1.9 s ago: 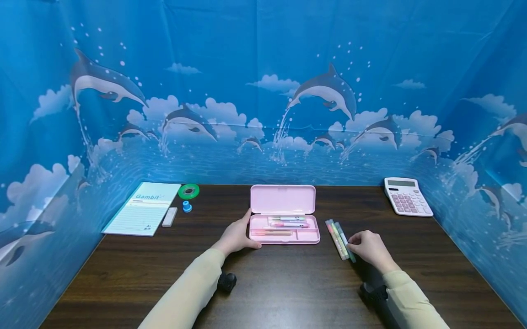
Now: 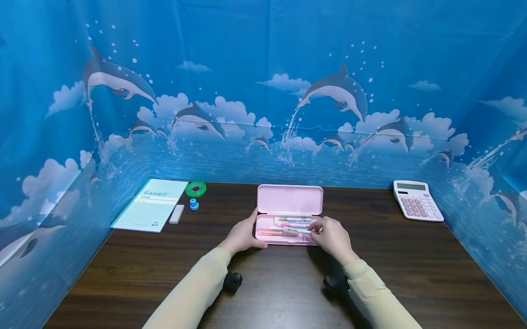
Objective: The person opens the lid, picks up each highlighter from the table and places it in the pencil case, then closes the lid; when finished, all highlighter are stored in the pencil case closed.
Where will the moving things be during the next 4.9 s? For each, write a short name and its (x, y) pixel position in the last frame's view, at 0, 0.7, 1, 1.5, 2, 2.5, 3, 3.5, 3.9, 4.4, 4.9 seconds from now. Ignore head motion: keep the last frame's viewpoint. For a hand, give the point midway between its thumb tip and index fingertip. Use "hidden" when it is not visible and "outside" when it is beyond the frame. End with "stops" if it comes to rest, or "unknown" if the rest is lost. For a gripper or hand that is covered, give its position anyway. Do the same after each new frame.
pale blue highlighter: (301, 230) (280, 237) stops
pale yellow highlighter: (346, 242) (346, 242) (346, 242) (346, 242) (346, 242) (346, 242) (349, 242) (347, 236) (327, 232) (296, 230) (283, 234)
right hand: (304, 234) (281, 234) (287, 232) (315, 233) (339, 241) (344, 247) (349, 249) (350, 245) (330, 239) (302, 234) (288, 234)

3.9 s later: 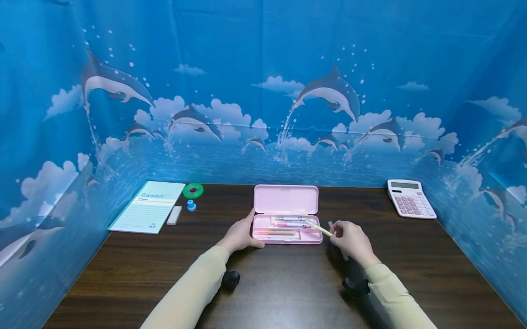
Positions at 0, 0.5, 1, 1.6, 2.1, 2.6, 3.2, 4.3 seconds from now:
pale yellow highlighter: (322, 230) (292, 229) (279, 233) stops
peach pink highlighter: (338, 240) (338, 240) (338, 240) (338, 240) (338, 240) (338, 240) (339, 240) (295, 228)
right hand: (325, 237) (298, 233) (284, 233) (286, 231) (316, 235) (335, 244) (338, 247) (298, 233)

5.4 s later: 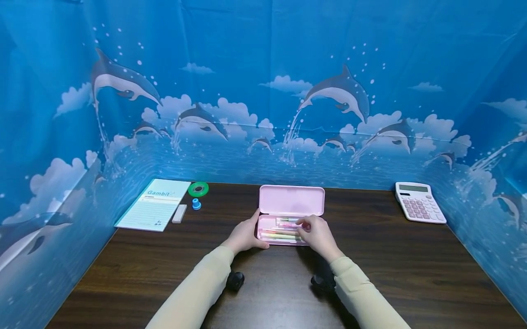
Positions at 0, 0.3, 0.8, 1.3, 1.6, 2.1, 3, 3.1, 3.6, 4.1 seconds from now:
right hand: (291, 228) (309, 222) (319, 221) (317, 220) (318, 220) (317, 218) (322, 213) (319, 215) (316, 225) (314, 229)

